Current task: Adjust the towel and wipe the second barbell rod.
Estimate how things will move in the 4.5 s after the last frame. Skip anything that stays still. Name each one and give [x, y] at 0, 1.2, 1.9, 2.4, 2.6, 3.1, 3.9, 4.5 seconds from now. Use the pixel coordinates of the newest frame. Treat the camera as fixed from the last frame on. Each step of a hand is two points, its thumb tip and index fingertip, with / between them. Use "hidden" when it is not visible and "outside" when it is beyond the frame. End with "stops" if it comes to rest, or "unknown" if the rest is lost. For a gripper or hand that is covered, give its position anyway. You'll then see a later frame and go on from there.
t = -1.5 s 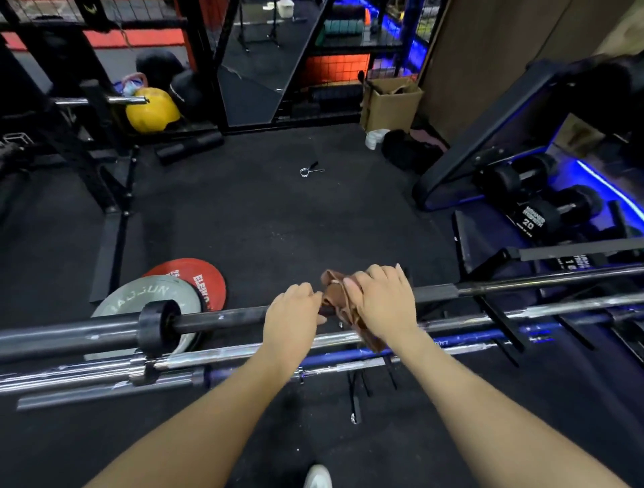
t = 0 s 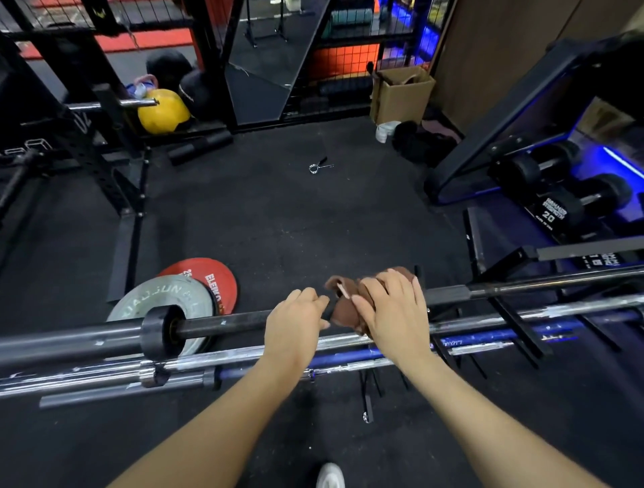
brown towel: [357, 300] [308, 302] [345, 306] [341, 312] [343, 315] [347, 311] [306, 315] [282, 322]
left hand: [329, 308]/[328, 290] [290, 319]/[281, 310] [252, 319]/[252, 296] [254, 319]/[254, 304] [252, 314]/[252, 303] [251, 317]/[252, 306] [248, 324]/[249, 311] [225, 347]/[226, 321]
right hand: [359, 296]/[366, 292] [299, 320]/[295, 308] [340, 305]/[348, 280] [349, 340]/[344, 298] [345, 304]/[344, 281] [348, 270]/[356, 275] [300, 306]/[300, 302] [265, 290]/[281, 290]

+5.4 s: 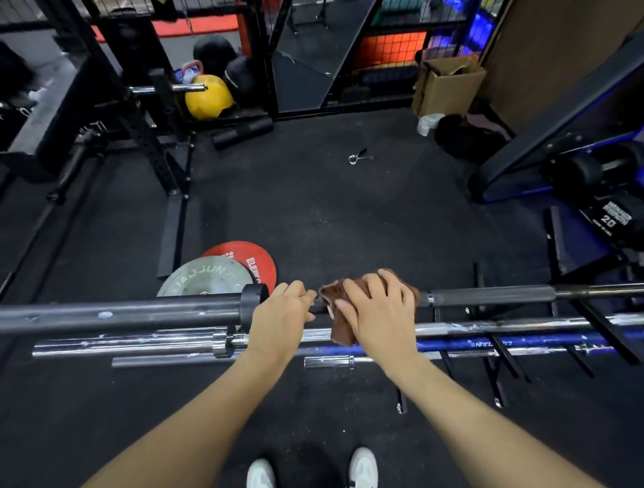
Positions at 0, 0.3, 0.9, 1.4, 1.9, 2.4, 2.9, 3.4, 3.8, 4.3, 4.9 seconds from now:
brown towel: [354, 302] [351, 300] [355, 299] [342, 294] [314, 305] [311, 305] [313, 307] [331, 298] [413, 282] [400, 307] [389, 302]
left hand: [304, 336]/[308, 309] [311, 302]/[315, 280] [308, 303]/[313, 282] [288, 315]/[286, 287] [278, 322]/[273, 311] [277, 335]/[274, 319] [276, 344]/[275, 323] [288, 302]/[278, 290] [355, 305]/[354, 270] [362, 301]/[357, 283] [356, 302]/[355, 288]
right hand: [347, 299]/[354, 293] [345, 286]/[352, 293] [345, 301]/[351, 291] [339, 274]/[348, 280] [304, 287]/[314, 290] [302, 284]/[311, 291] [298, 274]/[305, 283] [341, 335]/[325, 294] [421, 301]/[412, 268] [388, 321]/[384, 290] [382, 311]/[381, 294]

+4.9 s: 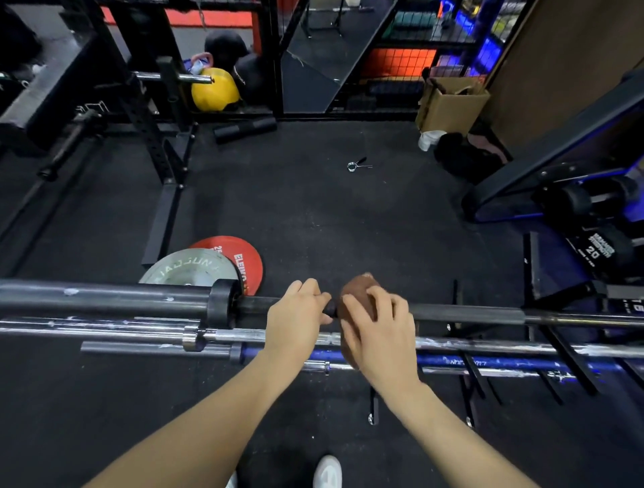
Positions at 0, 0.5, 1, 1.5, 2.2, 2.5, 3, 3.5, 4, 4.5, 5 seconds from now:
brown towel: [359, 310] [351, 306] [344, 327] [343, 324] [333, 308] [325, 320] [312, 320] [301, 320] [294, 302] [273, 311] [276, 305]
left hand: [327, 308]/[328, 293] [322, 305]/[325, 294] [317, 307]/[320, 305] [319, 308]/[328, 292] [285, 302]/[289, 281] [283, 319]/[285, 299] [280, 328]/[286, 301] [274, 321]/[274, 310] [244, 334]/[250, 306] [246, 309]/[252, 305] [249, 303]/[253, 298]
right hand: [351, 319]/[352, 302] [342, 318]/[349, 293] [334, 277]/[335, 279] [332, 276]/[354, 266] [322, 310]/[330, 291] [315, 281]/[321, 276] [302, 276]/[308, 273] [301, 274]/[307, 270] [278, 308]/[302, 283] [277, 269]/[288, 263] [280, 270]/[292, 261]

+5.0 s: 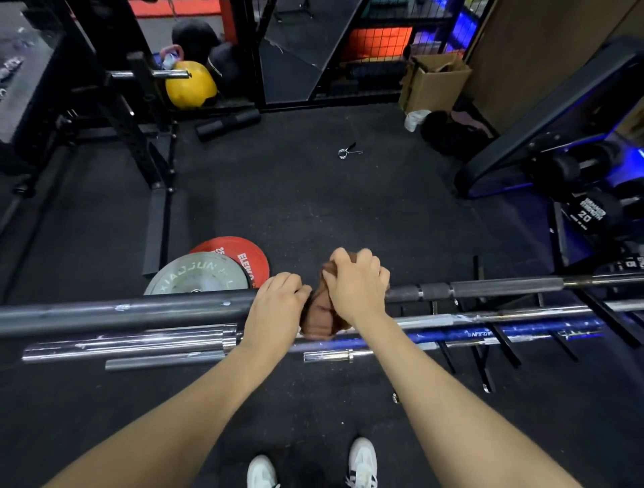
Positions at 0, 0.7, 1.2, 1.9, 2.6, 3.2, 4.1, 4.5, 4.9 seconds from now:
brown towel: [328, 302] [329, 314] [323, 311] [300, 315] [301, 319] [309, 315] [273, 301] [273, 307] [272, 319]
left hand: [301, 304]/[303, 297] [303, 315]/[304, 297] [308, 304]/[311, 287] [268, 315]/[275, 269] [268, 310]/[275, 263] [269, 308]/[275, 262] [227, 323]/[232, 273] [223, 318]/[237, 277] [221, 314]/[237, 285]
right hand: [328, 267]/[337, 257] [332, 307]/[339, 290] [322, 272]/[339, 248] [301, 275]/[309, 264] [307, 314]/[305, 292] [304, 327]/[304, 308] [272, 281]/[281, 251] [258, 318]/[278, 291] [260, 323]/[293, 302]

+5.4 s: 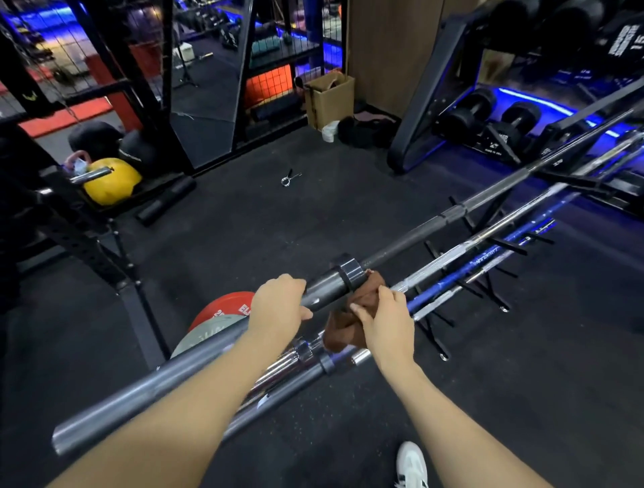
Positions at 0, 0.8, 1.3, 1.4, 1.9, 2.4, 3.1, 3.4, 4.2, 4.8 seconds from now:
brown towel: [352, 314] [350, 316] [352, 330] [352, 329] [351, 319] [352, 323] [343, 328] [352, 335] [281, 318] [268, 334]
left hand: [308, 303]/[296, 291] [324, 295]/[319, 269] [316, 335]/[321, 290] [326, 304]/[329, 267] [320, 295]/[326, 267] [324, 301]/[323, 271] [312, 300]/[312, 271] [310, 301]/[306, 277] [235, 351]/[237, 315] [236, 355]/[238, 319]
right hand: [355, 302]/[375, 294] [354, 300]/[371, 303] [354, 305]/[365, 302] [357, 304]/[367, 299] [357, 295]/[369, 296] [355, 301]/[369, 301] [348, 304]/[362, 303] [345, 312]/[357, 302] [280, 313]/[286, 296] [276, 309]/[284, 301]

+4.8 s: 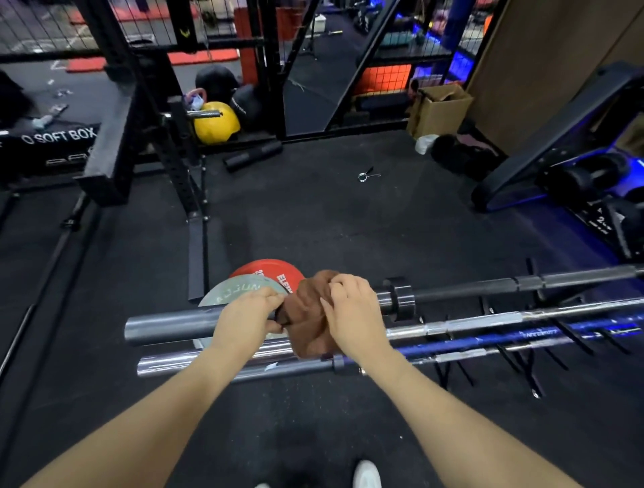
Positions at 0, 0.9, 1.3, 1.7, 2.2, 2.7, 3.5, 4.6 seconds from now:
brown towel: [311, 316] [353, 305] [341, 305] [314, 311] [283, 319] [255, 323] [235, 326] [131, 338]
left hand: [278, 321]/[290, 292] [349, 283]/[331, 267] [394, 303]/[388, 268] [367, 291]/[344, 275] [319, 293]/[306, 287] [290, 301]/[280, 293] [280, 304]/[267, 303] [158, 308]/[141, 302]
right hand: [327, 299]/[334, 294] [392, 294]/[390, 268] [402, 316]/[380, 275] [402, 317]/[388, 272] [399, 320]/[384, 270] [362, 307]/[350, 277] [314, 311]/[309, 291] [292, 317]/[289, 299]

